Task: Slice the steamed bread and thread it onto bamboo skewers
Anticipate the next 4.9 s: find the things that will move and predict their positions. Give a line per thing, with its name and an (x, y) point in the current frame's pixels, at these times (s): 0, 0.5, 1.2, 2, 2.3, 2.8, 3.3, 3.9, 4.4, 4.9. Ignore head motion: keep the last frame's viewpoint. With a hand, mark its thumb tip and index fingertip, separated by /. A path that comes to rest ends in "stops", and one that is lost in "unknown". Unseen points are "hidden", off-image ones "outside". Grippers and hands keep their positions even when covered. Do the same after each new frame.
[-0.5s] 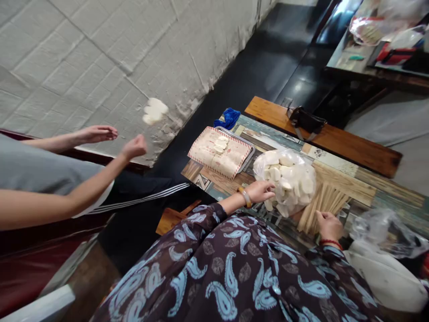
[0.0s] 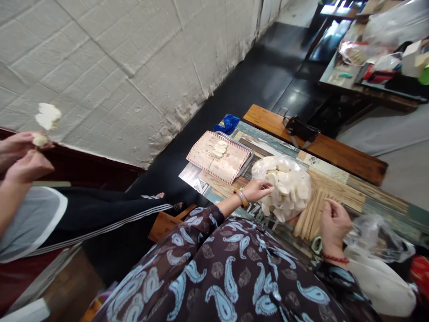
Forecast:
single bamboo skewer: (326, 199) (249, 186) (186, 212) (178, 234) (186, 231) (211, 223) (243, 215) (264, 204) (266, 192) (295, 196)
left hand: (272, 191)/(274, 189) (248, 169)/(249, 171) (172, 198)/(182, 200) (155, 226)/(172, 218) (165, 225)/(180, 217) (197, 214)/(204, 210) (241, 202)/(237, 204) (257, 188)/(253, 189) (263, 190)/(265, 191) (257, 181)/(255, 182)
right hand: (325, 204)/(322, 199) (257, 195)/(251, 194) (190, 216)/(195, 211) (184, 243)/(192, 230) (193, 242)/(200, 230) (219, 230)/(218, 223) (253, 226)/(249, 222) (276, 214)/(273, 210) (267, 197)/(265, 193) (297, 205)/(296, 198)

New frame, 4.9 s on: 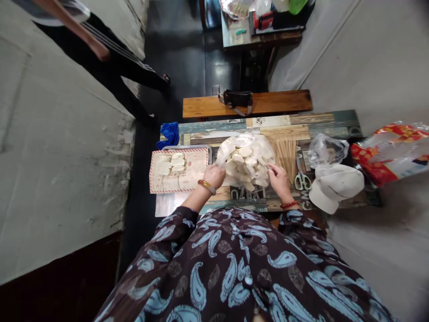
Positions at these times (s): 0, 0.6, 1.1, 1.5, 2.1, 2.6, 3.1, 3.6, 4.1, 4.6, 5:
single bamboo skewer: (264, 164) (253, 169) (263, 165) (267, 166) (253, 175) (271, 170) (274, 173) (269, 171) (262, 158) (261, 191) (248, 183)
oval steamed bread slice: hidden hidden hidden hidden hidden hidden hidden (248, 163) (244, 168) (241, 185) (238, 176)
left hand: (228, 174)/(226, 176) (235, 159)/(236, 154) (234, 165)/(234, 160) (230, 163)/(232, 160) (231, 165)/(234, 161) (250, 172)/(252, 170) unknown
right hand: (269, 170)/(266, 165) (264, 179)/(258, 176) (270, 170)/(266, 167) (276, 175)/(270, 171) (262, 185)/(256, 180) (278, 177)/(274, 174) (280, 183)/(276, 178) (274, 183)/(270, 178) (265, 168)/(263, 162) (265, 200)/(261, 193) (254, 192)/(250, 186)

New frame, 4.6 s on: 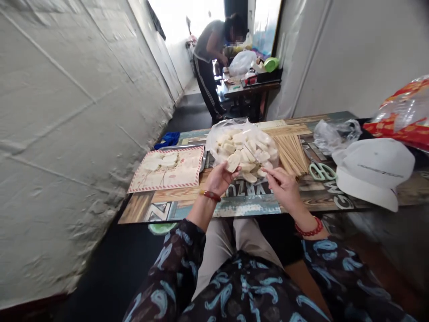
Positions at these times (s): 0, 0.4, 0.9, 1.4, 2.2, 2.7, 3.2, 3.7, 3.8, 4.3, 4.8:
single bamboo skewer: (258, 163) (242, 163) (244, 164) (238, 171) (239, 172) (239, 171) (239, 171) (240, 172) stops
oval steamed bread slice: (233, 162) (228, 149) (229, 149) (227, 152) (228, 152) (228, 152) (230, 153) (232, 153) (232, 153) (235, 157) (237, 159)
left hand: (227, 160)/(235, 159) (228, 151)/(228, 147) (229, 148)/(230, 147) (228, 149)/(227, 148) (229, 149)/(229, 149) (228, 149)/(228, 149) (231, 150)/(231, 151) (233, 152)/(234, 152) (233, 152)/(235, 152) (231, 151)/(235, 151) (234, 154)/(239, 154)
right hand: (265, 174)/(258, 169) (251, 172)/(246, 169) (252, 180)/(248, 176) (245, 185)/(241, 180) (245, 186)/(241, 181) (246, 186)/(241, 181) (245, 185)/(241, 180) stops

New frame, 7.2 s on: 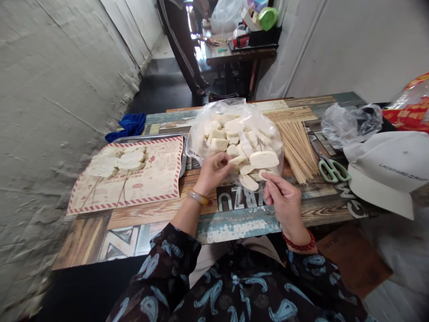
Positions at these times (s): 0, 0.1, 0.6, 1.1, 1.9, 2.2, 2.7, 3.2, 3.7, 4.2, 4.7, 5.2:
single bamboo skewer: (264, 171) (265, 171) (261, 171) (260, 172) (252, 163) (237, 177) (236, 177) (236, 177) (236, 176) (238, 174) stops
oval steamed bread slice: (264, 160) (265, 161) (260, 160) (259, 161) (251, 152) (234, 166) (231, 167) (232, 167) (232, 167) (235, 165) (234, 167) (238, 167)
oval steamed bread slice: hidden hidden hidden (215, 149) (216, 142) (209, 142) (211, 144) (211, 145) (215, 146) (224, 150) (220, 151) (229, 154)
left hand: (235, 164)/(234, 166) (234, 162)/(234, 163) (219, 154)/(222, 146) (216, 154)/(218, 145) (219, 144)/(213, 142) (208, 143)/(205, 139) (212, 142)/(209, 141) (212, 142)/(208, 142) (216, 145)/(213, 143) (226, 149)/(222, 147) (219, 146)/(221, 141) (228, 151)/(232, 148)
right hand: (267, 182)/(261, 175) (266, 183)/(261, 175) (263, 183)/(258, 176) (262, 183)/(256, 177) (256, 175)/(249, 169) (244, 185)/(237, 180) (241, 186)/(235, 180) (242, 185)/(235, 180) (241, 184)/(235, 180) (242, 182)/(237, 178) (242, 184)/(236, 179) (243, 182)/(240, 182)

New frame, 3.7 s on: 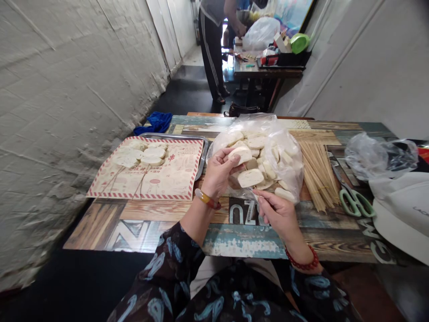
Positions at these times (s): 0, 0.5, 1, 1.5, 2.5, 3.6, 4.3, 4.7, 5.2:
single bamboo skewer: (253, 189) (256, 187) (254, 190) (257, 189) (256, 188) (272, 190) (274, 191) (281, 191) (288, 189)
oval steamed bread slice: (251, 178) (254, 177) (253, 179) (257, 179) (253, 176) (272, 181) (272, 181) (281, 182) (288, 181)
oval steamed bread slice: (240, 156) (248, 160) (245, 161) (251, 166) (247, 162) (268, 166) (267, 166) (278, 166) (286, 164)
steamed bread slice: hidden hidden hidden hidden hidden (239, 150) (236, 154) (233, 157) (238, 155)
left hand: (243, 155)/(237, 152) (253, 161)/(246, 157) (247, 157)/(247, 151) (256, 164)/(257, 160) (254, 162)/(252, 158) (239, 154)/(238, 140) (243, 156)/(233, 148) (238, 159)/(231, 151) (235, 159)/(235, 146)
right hand: (258, 198)/(251, 192) (260, 196)/(253, 190) (260, 198)/(253, 191) (261, 196)/(256, 195) (259, 195)/(253, 199) (273, 193)/(269, 198) (272, 195)/(268, 198) (281, 195)/(276, 197) (287, 193)/(282, 194)

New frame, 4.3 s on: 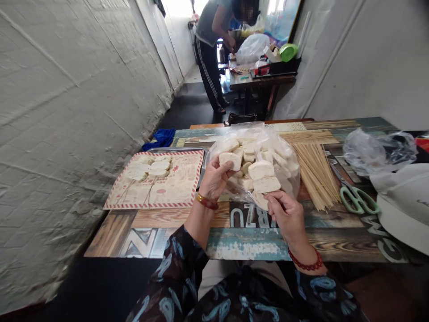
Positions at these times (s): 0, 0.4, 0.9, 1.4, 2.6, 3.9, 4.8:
single bamboo skewer: (269, 193) (276, 192) (282, 191) (287, 190) (289, 190) stops
oval steamed bread slice: (267, 184) (275, 185) (281, 183) (286, 181) (288, 180) stops
oval steamed bread slice: (261, 170) (272, 169) (278, 167) (283, 165) (286, 165) stops
left hand: (235, 162)/(228, 156) (233, 166)/(227, 159) (232, 166)/(232, 153) (246, 170)/(248, 166) (254, 173)/(251, 163) (261, 202)/(261, 202) (243, 176)/(247, 171)
right hand: (268, 197)/(265, 201) (276, 197)/(272, 199) (281, 194)/(277, 196) (287, 193)/(283, 195) (288, 193)/(284, 194) stops

